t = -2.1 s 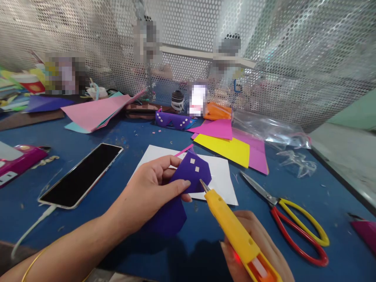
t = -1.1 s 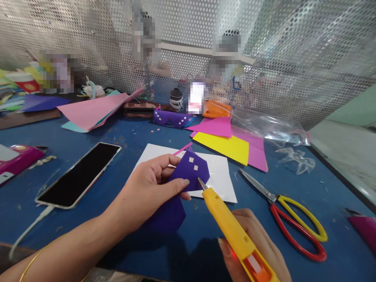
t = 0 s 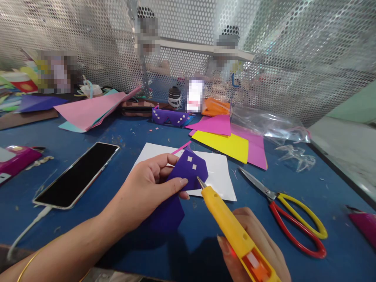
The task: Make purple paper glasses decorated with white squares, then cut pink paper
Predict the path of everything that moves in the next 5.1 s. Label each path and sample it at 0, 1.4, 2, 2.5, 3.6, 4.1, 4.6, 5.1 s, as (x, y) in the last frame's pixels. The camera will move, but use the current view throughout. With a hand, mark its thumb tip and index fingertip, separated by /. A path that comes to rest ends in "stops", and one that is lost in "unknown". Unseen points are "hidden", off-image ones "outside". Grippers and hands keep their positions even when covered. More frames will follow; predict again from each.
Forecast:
purple paper glasses cutout: (177, 191) (177, 192) (178, 192) (178, 192) (176, 194) (161, 177) (157, 173) (160, 173)
yellow hot glue gun: (235, 233) (236, 232) (236, 232) (239, 233) (288, 245) (315, 152) (299, 150) (306, 159)
left hand: (194, 176)/(190, 168) (194, 177)/(193, 169) (195, 178)/(193, 170) (194, 179)/(193, 171) (195, 180)/(190, 169) (179, 164)/(171, 148) (176, 160)/(171, 147) (176, 160)/(171, 148)
right hand: (223, 232)/(223, 235) (225, 230)/(226, 238) (224, 232)/(226, 237) (225, 232)/(227, 237) (262, 244)/(252, 234) (316, 148)/(314, 150) (289, 151)/(303, 155) (210, 173)/(205, 173)

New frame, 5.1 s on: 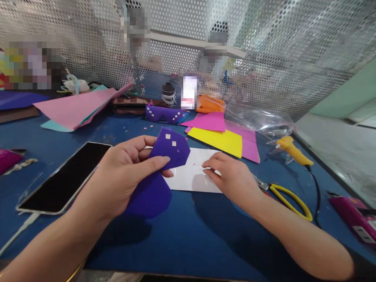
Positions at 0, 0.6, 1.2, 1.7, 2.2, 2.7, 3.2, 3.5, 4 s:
purple paper glasses cutout: (159, 171) (160, 174) (162, 181) (172, 193) (173, 203) (172, 204) (171, 202) stops
small white paper square: hidden hidden (209, 165) hidden hidden hidden hidden hidden (190, 181)
left hand: (174, 156)/(169, 145) (177, 159)/(172, 150) (180, 162)/(165, 139) (184, 177)/(185, 178) (191, 186)/(189, 192) (192, 187)/(192, 191) (193, 183)/(191, 183) stops
right hand: (207, 169)/(202, 169) (200, 168)/(199, 172) (210, 163)/(207, 166) (200, 183)/(201, 195) (193, 191)/(200, 206) (195, 194)/(200, 205) (201, 194)/(193, 187) (203, 199)/(192, 184) (213, 185)/(204, 176)

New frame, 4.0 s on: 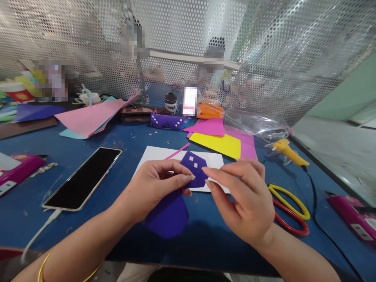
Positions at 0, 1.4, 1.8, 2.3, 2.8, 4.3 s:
purple paper glasses cutout: (178, 193) (184, 189) stops
small white paper square: (193, 177) (201, 179) (206, 179) (203, 180) (201, 182) (201, 184)
left hand: (196, 178)/(193, 179) (195, 182)/(195, 181) (197, 181)/(182, 168) (200, 182)/(189, 167) (200, 184)/(193, 173) (199, 187)/(197, 175)
right hand: (213, 180)/(204, 172) (210, 179)/(209, 182) (212, 175)/(213, 180) (210, 178)/(209, 182) (209, 179)/(208, 183) (205, 183)/(207, 169)

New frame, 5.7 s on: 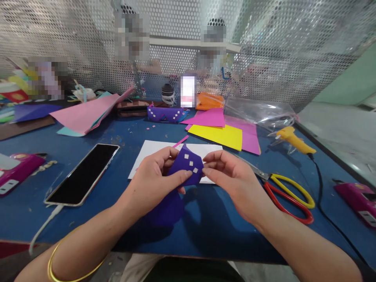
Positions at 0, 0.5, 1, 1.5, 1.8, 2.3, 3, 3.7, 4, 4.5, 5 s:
purple paper glasses cutout: (175, 182) (184, 166) (188, 157) (200, 135) (198, 136) (185, 146) (184, 160) (185, 159) (185, 159) (186, 165) (185, 165)
yellow hot glue gun: (294, 140) (294, 140) (294, 140) (294, 140) (294, 140) (294, 140) (285, 135) (315, 119) (295, 135) (228, 192) (221, 191)
small white paper square: (195, 170) (207, 153) (208, 162) (222, 153) (214, 159) (202, 163) (196, 184) (196, 184) (196, 184) (194, 193) (195, 193)
left hand: (197, 171)/(191, 163) (188, 166)/(184, 164) (181, 158)/(185, 156) (154, 123)/(149, 114) (164, 129)/(167, 131) (168, 134)/(160, 117) (162, 138)/(164, 127) (166, 140)/(165, 128) (168, 139)/(167, 126) (174, 146)/(174, 130) (176, 148)/(176, 131)
right hand: (203, 167)/(204, 162) (212, 154)/(216, 149) (231, 140)/(227, 127) (218, 131)/(217, 140) (211, 136)/(210, 145) (199, 139)/(196, 143) (283, 144)/(286, 144) (303, 123)/(310, 132) unknown

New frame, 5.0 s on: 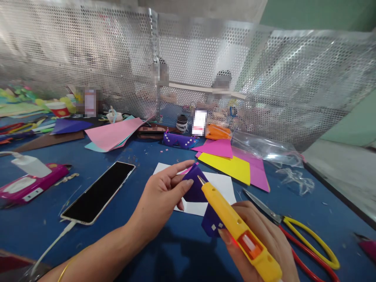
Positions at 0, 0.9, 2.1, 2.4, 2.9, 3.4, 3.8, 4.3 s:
right hand: (222, 226)/(224, 220) (225, 227)/(226, 223) (223, 227)/(228, 224) (224, 226)/(229, 225) stops

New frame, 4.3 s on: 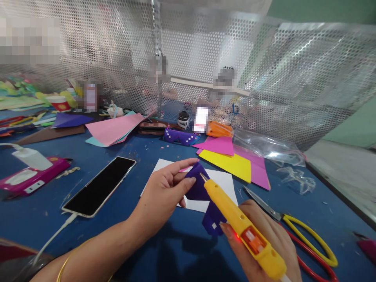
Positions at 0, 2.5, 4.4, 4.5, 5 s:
purple paper glasses cutout: (204, 194) (198, 176) (176, 149) (176, 150) (180, 156)
yellow hot glue gun: (241, 225) (300, 170) (297, 181) stops
small white paper square: (214, 226) (208, 207) (196, 171) (196, 171) (197, 175)
left hand: (199, 177)/(198, 161) (182, 158)/(177, 144) (160, 147)/(156, 130) (160, 147)/(156, 131) (164, 147)/(159, 135)
right hand: (225, 226)/(232, 222) (293, 172)/(299, 168) (206, 177)/(204, 178) (206, 177)/(203, 178) (203, 175)/(198, 173)

